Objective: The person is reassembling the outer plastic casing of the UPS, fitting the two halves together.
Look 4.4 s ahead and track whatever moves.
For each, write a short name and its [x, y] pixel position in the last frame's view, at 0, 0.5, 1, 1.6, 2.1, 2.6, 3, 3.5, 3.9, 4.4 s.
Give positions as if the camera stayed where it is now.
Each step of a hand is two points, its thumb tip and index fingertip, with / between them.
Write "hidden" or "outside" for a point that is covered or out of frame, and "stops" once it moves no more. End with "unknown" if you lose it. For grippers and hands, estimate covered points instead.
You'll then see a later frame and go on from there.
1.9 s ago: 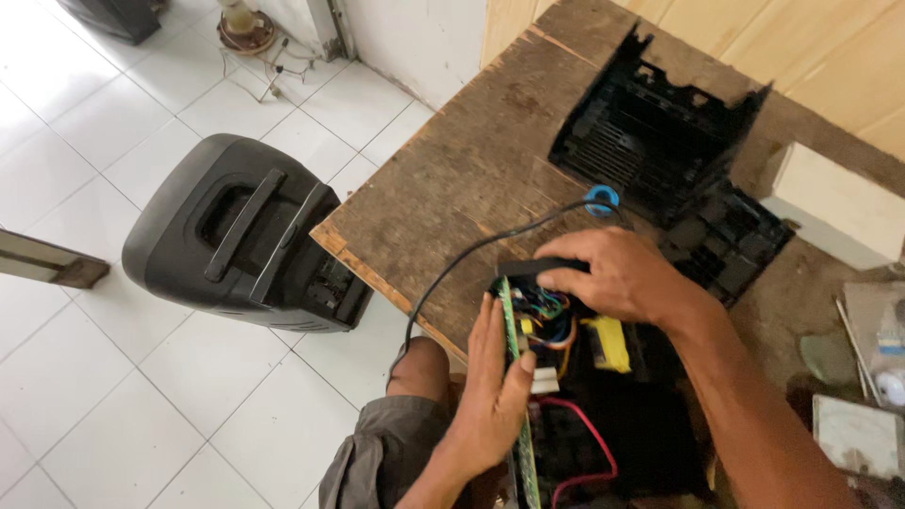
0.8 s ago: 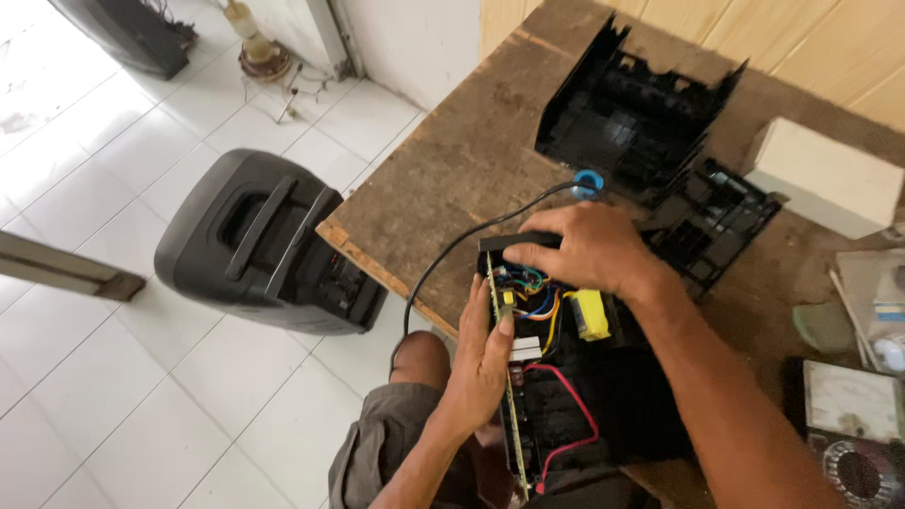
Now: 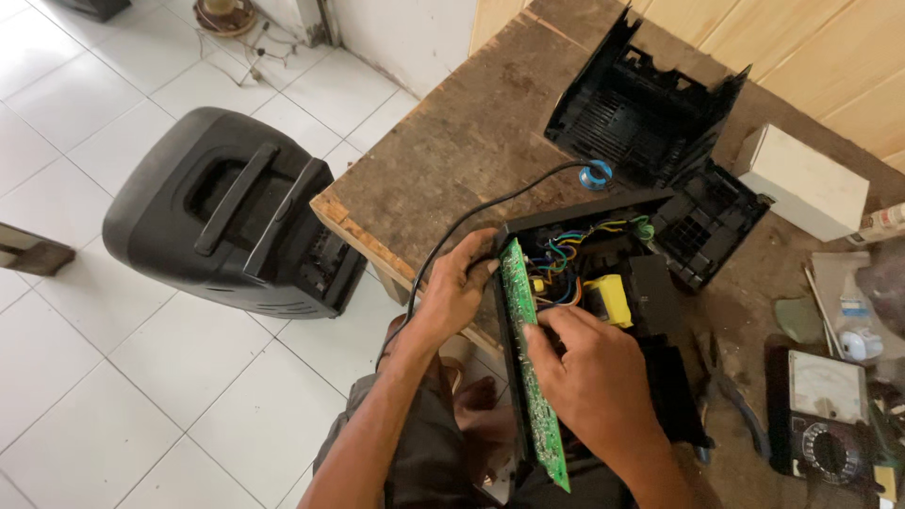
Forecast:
open UPS base with circuit board, transformer and wires: [597, 332] [600, 331] [609, 327] [612, 332] [614, 339] [612, 342] [609, 341] [602, 345] stops
left hand: [498, 268]/[501, 242] [517, 244]/[531, 222] [508, 227]/[527, 212] [506, 229]/[526, 221] [506, 243]/[534, 232] [505, 247]/[533, 258] [505, 252]/[530, 264] [496, 298]/[526, 273] [492, 317]/[512, 263] [518, 231]/[544, 247]
right hand: [531, 338]/[538, 342] [532, 332]/[539, 357] [531, 332]/[540, 350] [532, 337]/[536, 352] [534, 337]/[538, 350] [528, 342]/[533, 352] [535, 343]/[534, 352] [534, 356]/[537, 355] [618, 429]/[644, 390] [603, 477]/[573, 462]

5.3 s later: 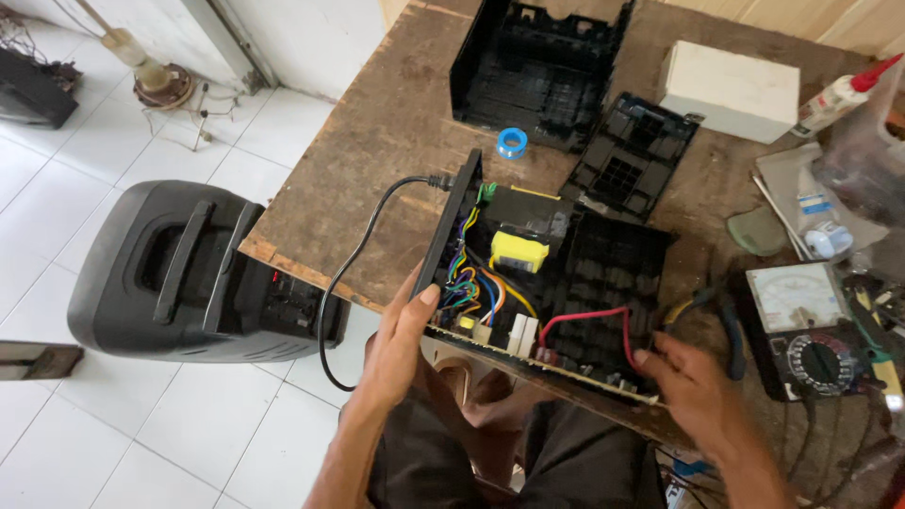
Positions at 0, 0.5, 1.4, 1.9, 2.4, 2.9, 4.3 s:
open UPS base with circuit board, transformer and wires: [544, 287] [544, 284] [524, 296] [528, 298] [528, 293] [526, 294] [539, 290]
left hand: [432, 300]/[441, 263] [434, 307]/[435, 270] [387, 317]/[411, 300] [384, 320]/[405, 313] [384, 318]/[395, 317] [382, 314]/[405, 305] [417, 320]/[410, 299]
right hand: [638, 365]/[628, 372] [649, 329]/[656, 335] [503, 299]/[485, 280] [511, 311]/[506, 313] [502, 326]/[502, 322] [491, 307]/[505, 319] [500, 319]/[492, 317]

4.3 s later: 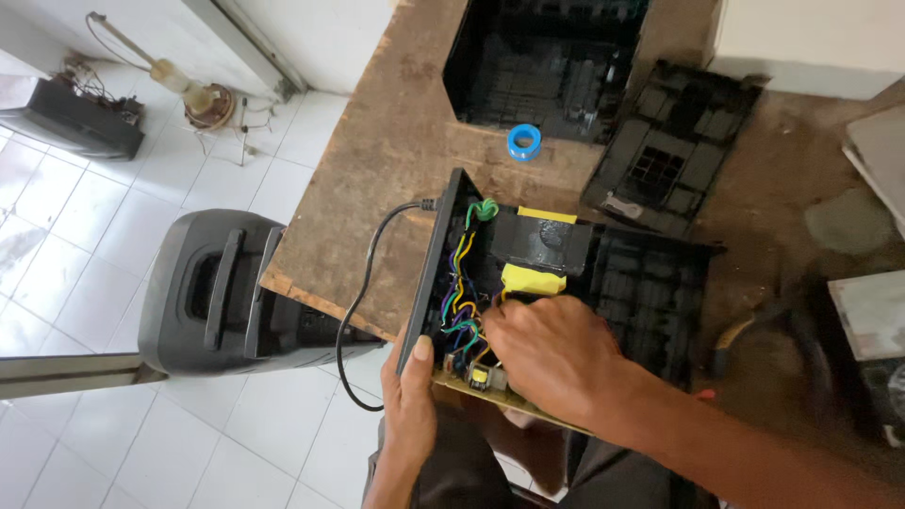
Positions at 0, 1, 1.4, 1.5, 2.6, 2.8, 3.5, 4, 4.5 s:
open UPS base with circuit board, transformer and wires: [559, 308] [559, 306] [552, 304] [551, 304] [543, 318] [551, 314] [551, 308] stops
left hand: [423, 354]/[420, 325] [447, 368]/[454, 332] [437, 372]/[453, 344] [436, 374]/[450, 347] [431, 390]/[429, 356] [442, 379]/[452, 351] [444, 368]/[448, 313] [442, 366]/[450, 331] [438, 366]/[452, 341]
right hand: [514, 346]/[505, 343] [550, 365]/[541, 328] [750, 437]/[742, 406] [729, 430]/[723, 395] [810, 349]/[818, 326] [735, 340]/[722, 323] [540, 347]/[538, 346] [601, 361]/[596, 359] [783, 459]/[770, 434]

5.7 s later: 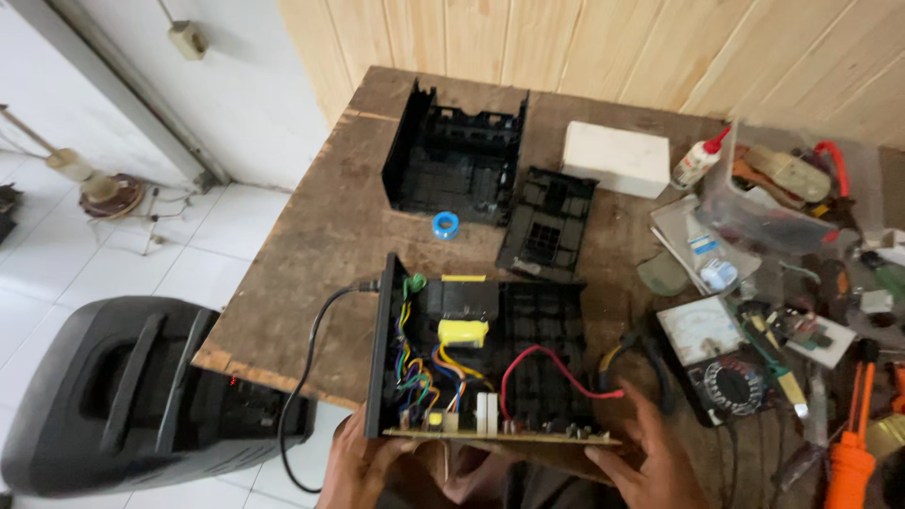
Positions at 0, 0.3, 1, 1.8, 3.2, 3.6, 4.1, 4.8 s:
open UPS base with circuit board, transformer and wires: [484, 356] [482, 359] [476, 359] [479, 363] [471, 362] [461, 363] [466, 369] [474, 361]
flat black ribbed battery cover panel: [547, 223] [547, 223] [547, 223] [547, 223] [577, 224] [578, 236] stops
left hand: [413, 446]/[406, 434] [414, 450]/[404, 423] [407, 439]/[401, 412] [382, 427]/[373, 375] [388, 428]/[365, 389] [367, 414]/[357, 377] [356, 393]/[355, 357] [358, 406]/[358, 368]
right hand: [596, 459]/[623, 388] [634, 415]/[637, 368] [604, 424]/[592, 406] [577, 268]/[589, 256] [607, 268]/[609, 254] [589, 329]/[586, 311] [598, 336]/[593, 323] [526, 198]/[533, 198]

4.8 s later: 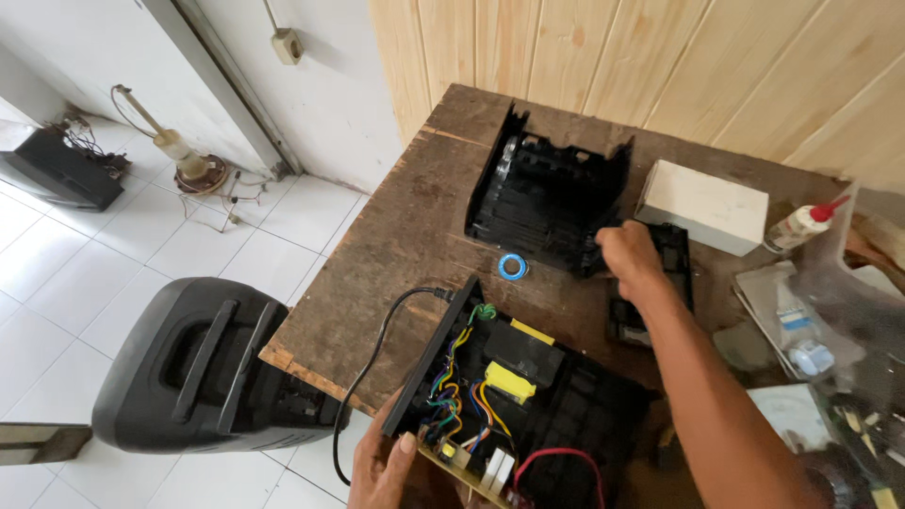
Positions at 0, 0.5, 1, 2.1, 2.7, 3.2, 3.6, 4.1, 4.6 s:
large black vented UPS casing half: [547, 195] [655, 188] [618, 275] [286, 395] [279, 403] [294, 393] [297, 393] [258, 388] [265, 390]
left hand: [411, 439]/[412, 395] [406, 452]/[383, 398] outside/[375, 453] outside/[269, 506] outside/[261, 506] outside outside outside/[224, 492] outside
right hand: [602, 244]/[609, 244] [712, 280]/[715, 263] [724, 420]/[710, 380] [605, 445]/[607, 439] [569, 453]/[563, 437] [560, 482]/[578, 489] outside/[576, 497] [570, 501]/[563, 491] [563, 478]/[564, 465]

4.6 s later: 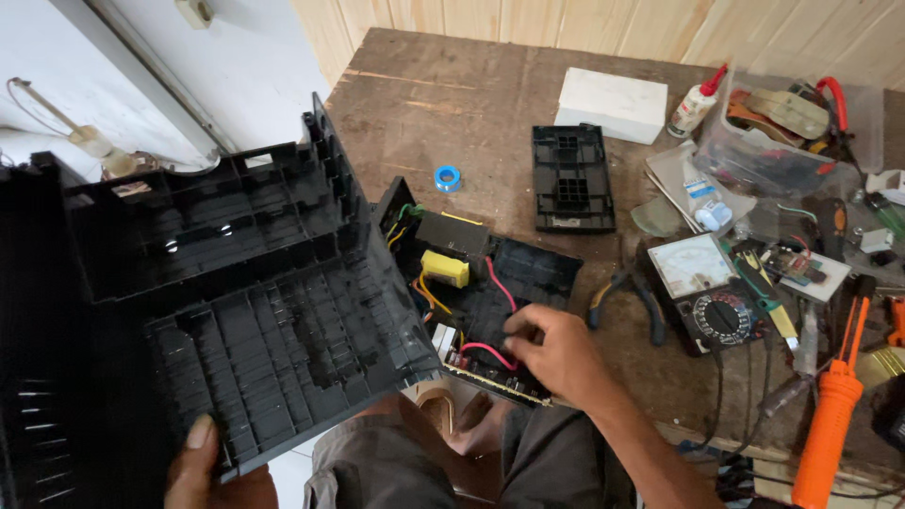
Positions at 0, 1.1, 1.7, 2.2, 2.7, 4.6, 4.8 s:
large black vented UPS casing half: [205, 311] [205, 322] [217, 272] [256, 244] [225, 266] hidden [298, 238]
left hand: [205, 441]/[195, 420] [232, 435]/[204, 429] [218, 365]/[210, 335] [263, 323]/[242, 288] [222, 361]/[225, 341] unknown
right hand: [509, 351]/[508, 341] [524, 325]/[524, 291] [520, 329]/[508, 300] [513, 346]/[515, 300] [552, 359]/[567, 349] [478, 366]/[496, 364] [479, 359]/[502, 367]

